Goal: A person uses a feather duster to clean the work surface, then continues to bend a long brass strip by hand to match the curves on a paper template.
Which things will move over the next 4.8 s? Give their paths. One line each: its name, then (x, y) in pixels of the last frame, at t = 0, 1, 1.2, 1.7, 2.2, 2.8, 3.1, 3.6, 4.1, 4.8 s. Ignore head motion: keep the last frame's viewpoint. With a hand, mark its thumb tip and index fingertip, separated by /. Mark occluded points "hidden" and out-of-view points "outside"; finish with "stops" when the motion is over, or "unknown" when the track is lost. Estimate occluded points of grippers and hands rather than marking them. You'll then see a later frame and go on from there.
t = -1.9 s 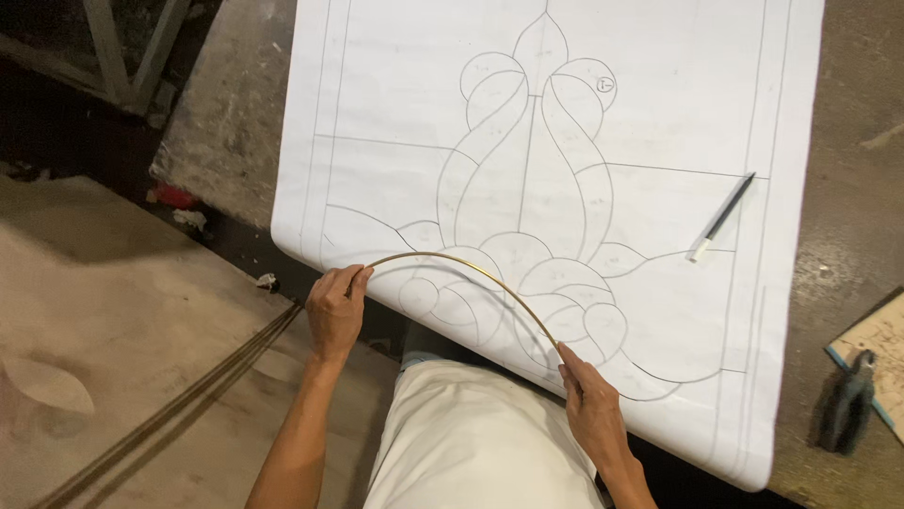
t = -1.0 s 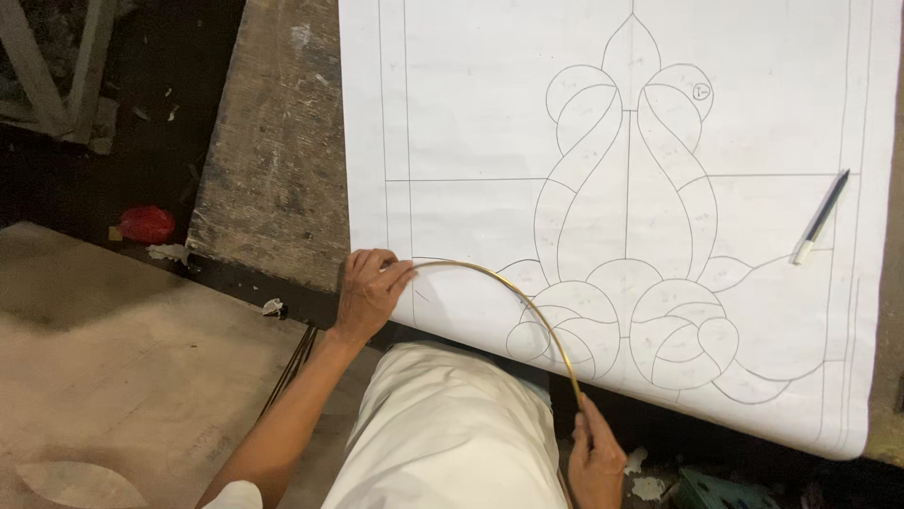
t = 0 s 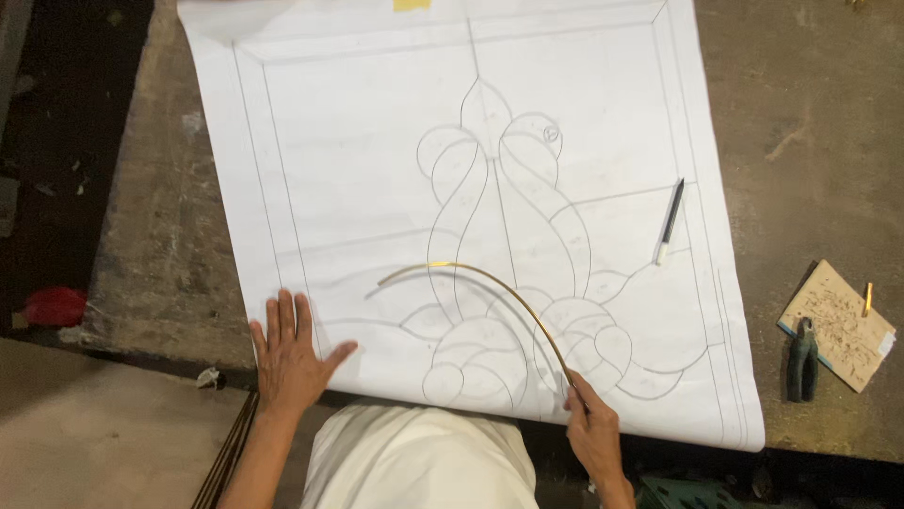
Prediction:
curved brass strip: (504, 287) (427, 354) (426, 345) (421, 347) (425, 344) (475, 318) (523, 296) (527, 293) (529, 293) (482, 343)
white paper template with floral drawing: (494, 219) (488, 260) (488, 260) (488, 260) (488, 260) (476, 245) (489, 235) (497, 236) (498, 250) (498, 279)
left hand: (351, 346)/(297, 294) (313, 342)/(306, 332) (310, 331)/(303, 333) (308, 331)/(302, 319) (301, 329)/(304, 324) (338, 358)/(299, 300) (351, 364)/(305, 301) (357, 365)/(314, 299) (356, 366)/(309, 302) (339, 371)/(296, 309)
right hand: (571, 394)/(567, 371) (505, 472)/(504, 448) (499, 481)/(499, 458) (491, 483)/(491, 458) (498, 484)/(498, 464) (532, 448)/(530, 433) (570, 417)/(576, 394) (571, 414)/(577, 390) (571, 411)/(579, 391) (506, 476)/(511, 456)

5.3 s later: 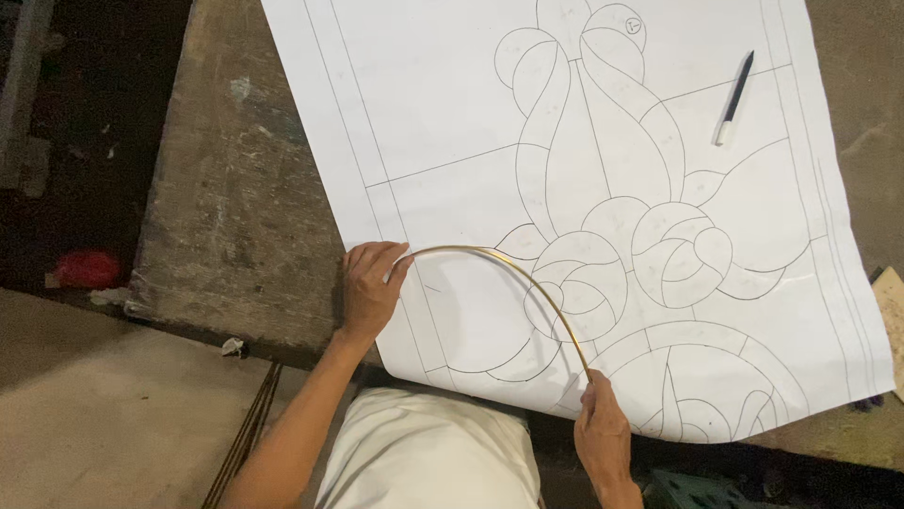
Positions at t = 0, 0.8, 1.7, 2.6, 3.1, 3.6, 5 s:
curved brass strip: (530, 279) (518, 270) (526, 275) (528, 276) (526, 274) (522, 270) (527, 229)
right hand: (591, 393)/(586, 376) (581, 397)/(578, 380) (576, 396)/(577, 380) (575, 393)/(575, 377) (577, 394)/(576, 379) (577, 393)/(580, 379) (625, 335)/(621, 325)

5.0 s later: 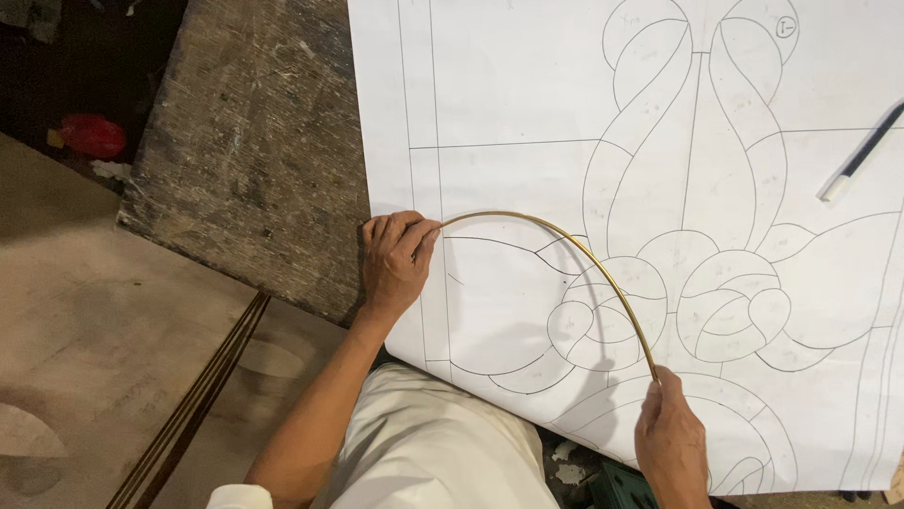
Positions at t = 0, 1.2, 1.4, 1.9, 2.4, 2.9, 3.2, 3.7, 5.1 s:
curved brass strip: (585, 250) (549, 284) (549, 285) (574, 281) (582, 310) (533, 492) outside outside outside
left hand: (435, 230)/(437, 224) (438, 233)/(442, 234) (437, 234)/(442, 233) (439, 243)/(438, 246) (419, 299)/(421, 288) (466, 453)/(469, 454) outside outside outside
right hand: (654, 391)/(651, 377) (577, 440)/(582, 428) (576, 440)/(580, 427) (613, 434)/(611, 417) (639, 451)/(639, 433) outside outside outside outside

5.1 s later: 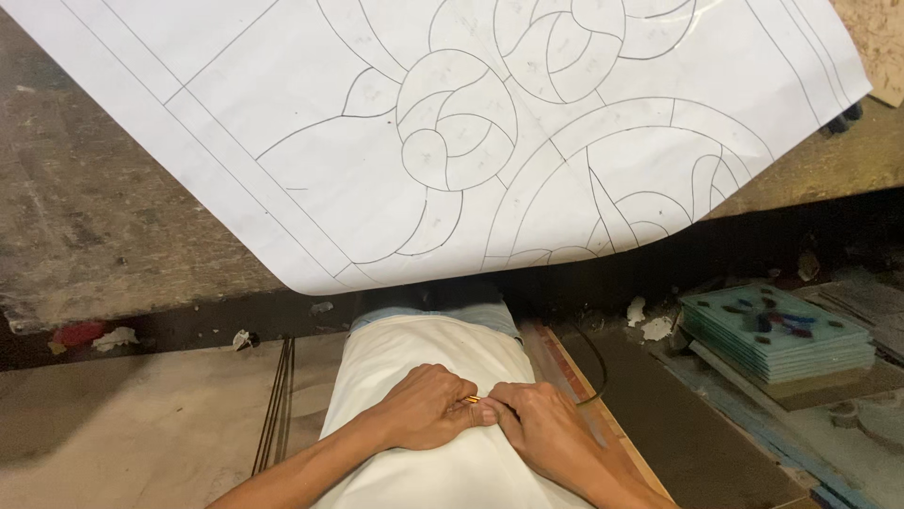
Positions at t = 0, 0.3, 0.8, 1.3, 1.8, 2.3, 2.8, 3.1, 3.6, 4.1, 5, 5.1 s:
curved brass strip: (475, 402) (489, 379) (431, 226) (381, 128) (349, 113) (316, 115) (316, 118) (307, 118) (307, 120) (304, 118) (313, 115) (313, 114)
left hand: (496, 413)/(441, 414) (459, 367)/(415, 389) (293, 224)/(287, 271) (266, 169)/(265, 160) (256, 155)/(253, 150) (243, 145)/(245, 147) (241, 148)/(241, 144) (227, 162)/(215, 149) (226, 156)/(225, 153) (218, 151)/(221, 151) (219, 133)/(248, 165) (241, 139)/(256, 178)
right hand: (492, 403)/(508, 423) (501, 400)/(499, 388) (548, 262)/(555, 244) (495, 192)/(472, 163) (462, 167)/(437, 144) (387, 127)/(372, 119) (391, 133)/(376, 124) (394, 135)/(378, 123) (394, 135)/(379, 124) (390, 132)/(374, 124) (397, 126)/(381, 120) (400, 120)/(375, 109)

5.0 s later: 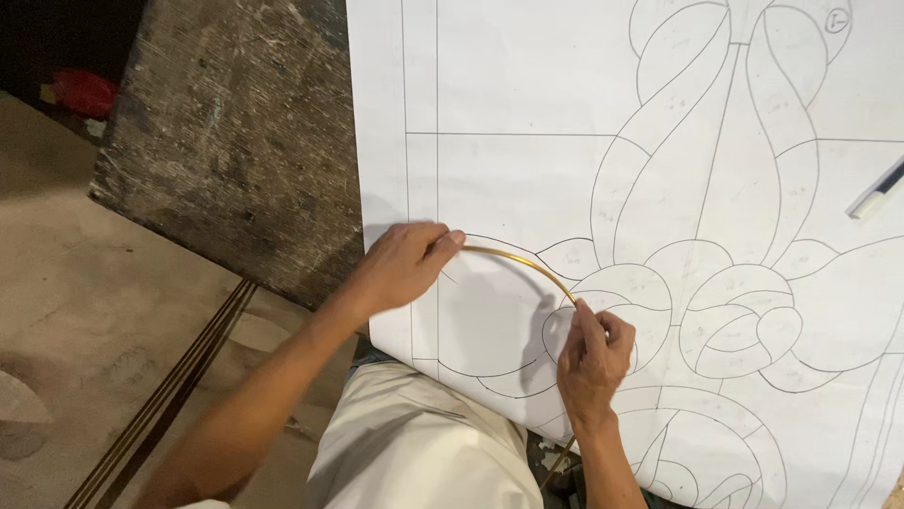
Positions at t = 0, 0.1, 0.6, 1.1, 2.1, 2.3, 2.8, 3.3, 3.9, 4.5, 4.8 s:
curved brass strip: (534, 264) (541, 277) (569, 371) (565, 369) (527, 251) (529, 250) (526, 249) (530, 249) (536, 253) (566, 304) (566, 311)
left hand: (457, 233)/(448, 261) (470, 252)/(453, 292) (498, 346)/(432, 344) (493, 347)/(429, 338) (509, 298)/(493, 279) (515, 295)/(492, 272) (514, 295)/(491, 274) (517, 294)/(492, 275) (505, 268)/(491, 234) (537, 277)/(493, 287) (536, 291)/(490, 296)
right hand: (583, 316)/(578, 303) (598, 330)/(594, 319) (639, 409)/(633, 409) (636, 401)/(628, 398) (568, 296)/(562, 287) (568, 296)/(563, 284) (569, 296)/(562, 285) (573, 292)/(566, 286) (575, 292)/(568, 287) (599, 345)/(590, 327) (606, 348)/(590, 334)

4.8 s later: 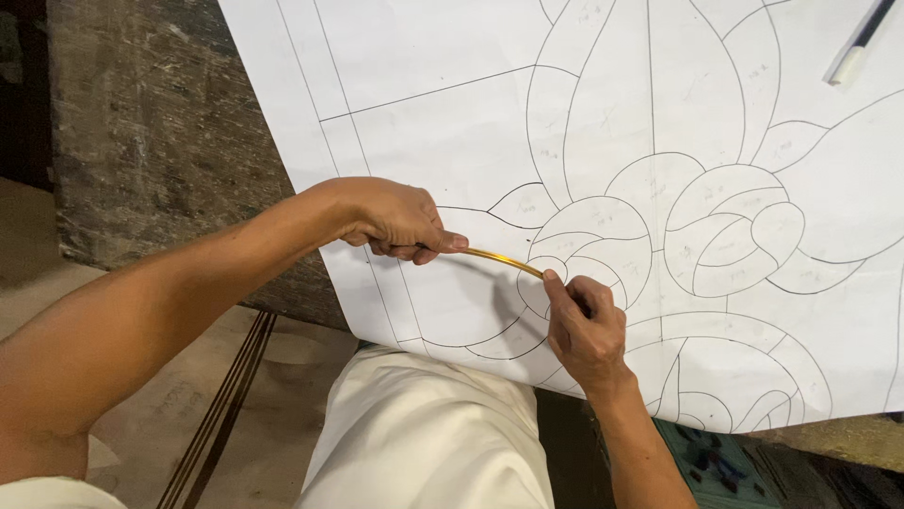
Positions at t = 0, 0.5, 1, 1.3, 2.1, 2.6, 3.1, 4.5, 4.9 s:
curved brass strip: (508, 262) (504, 222) (483, 210) (480, 211) (479, 209) (477, 210) (479, 209) (500, 216) (511, 246)
left hand: (466, 248)/(420, 264) (458, 214)/(438, 215) (479, 269)/(461, 250) (481, 256)/(452, 235) (482, 262)/(451, 237) (480, 260)/(450, 237) (481, 258)/(451, 235) (477, 211)/(471, 196) (492, 238)/(455, 253)
right hand: (567, 290)/(544, 279) (549, 255)/(538, 243) (533, 241)/(523, 235) (534, 241)/(522, 232) (534, 237)/(524, 235) (531, 236)/(523, 239) (534, 237)/(524, 232) (539, 238)/(528, 232) (562, 273)/(543, 265)

